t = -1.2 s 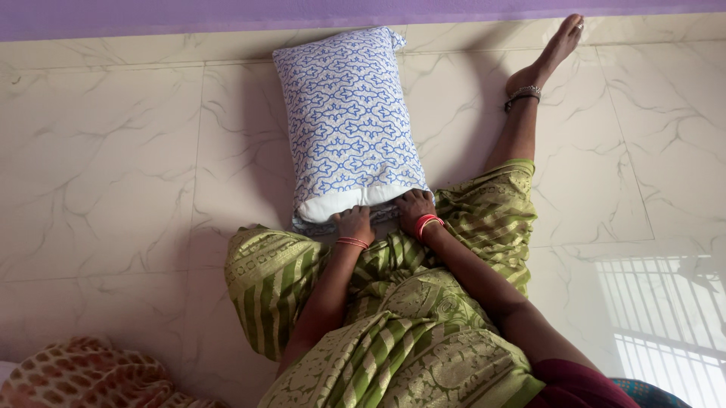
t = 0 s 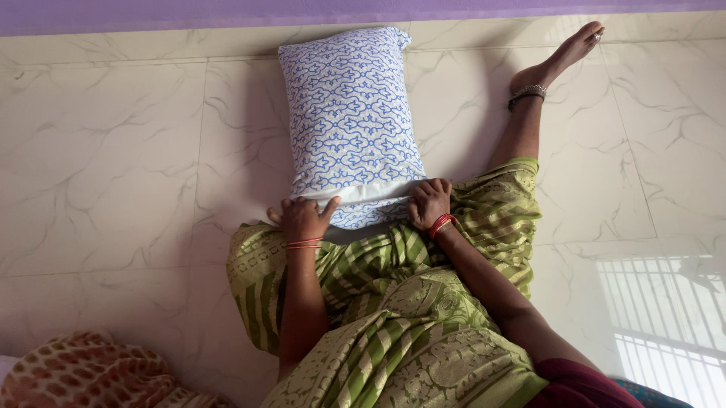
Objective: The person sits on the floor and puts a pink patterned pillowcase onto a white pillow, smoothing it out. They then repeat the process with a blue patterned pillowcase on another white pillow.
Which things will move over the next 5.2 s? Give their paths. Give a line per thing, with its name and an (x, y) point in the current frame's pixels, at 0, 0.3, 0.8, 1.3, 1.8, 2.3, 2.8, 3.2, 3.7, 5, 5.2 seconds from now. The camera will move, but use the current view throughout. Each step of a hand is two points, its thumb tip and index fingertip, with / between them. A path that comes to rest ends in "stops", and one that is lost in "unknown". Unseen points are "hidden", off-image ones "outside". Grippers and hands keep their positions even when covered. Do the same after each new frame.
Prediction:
pillow in blue patterned pillowcase: (351, 127) (355, 131) (361, 130) (343, 98) (319, 152) (345, 148) (360, 155) (363, 155) (358, 166) (359, 158) (359, 158)
left hand: (340, 199)/(318, 214) (325, 196)/(310, 217) (336, 194)/(323, 193) (347, 206)/(334, 185) (352, 230)/(345, 224) (325, 150)/(320, 148) (354, 166)/(317, 137) (351, 173)/(321, 143) (358, 172)/(325, 144) (334, 184)/(313, 161) (335, 183)/(314, 160)
right hand: (412, 201)/(414, 194) (421, 198)/(419, 191) (428, 144)/(428, 149) (384, 135)/(374, 114) (361, 205)/(339, 203) (398, 196)/(394, 195) (390, 165)/(387, 162) (339, 166)/(341, 132) (441, 152)/(461, 143) (357, 204)/(362, 170) (409, 164)/(428, 138)

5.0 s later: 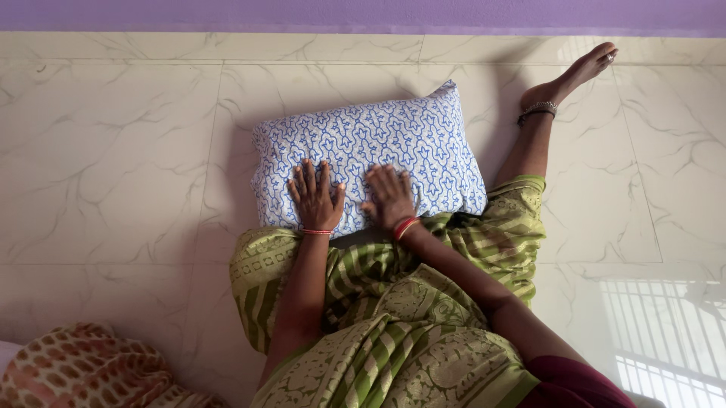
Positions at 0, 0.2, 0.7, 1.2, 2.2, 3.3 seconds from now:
pillow in blue patterned pillowcase: (368, 161) (367, 161) (364, 159) (381, 159) (380, 163) (384, 155)
left hand: (341, 185)/(322, 161) (342, 184)/(323, 160) (275, 177)/(250, 191) (290, 178)/(276, 179) (330, 180)/(309, 160) (373, 195)/(360, 168)
right hand: (363, 206)/(370, 173) (416, 170)/(436, 145) (465, 163)/(478, 166) (495, 167)/(498, 163) (399, 132)/(422, 107) (375, 211)/(382, 178)

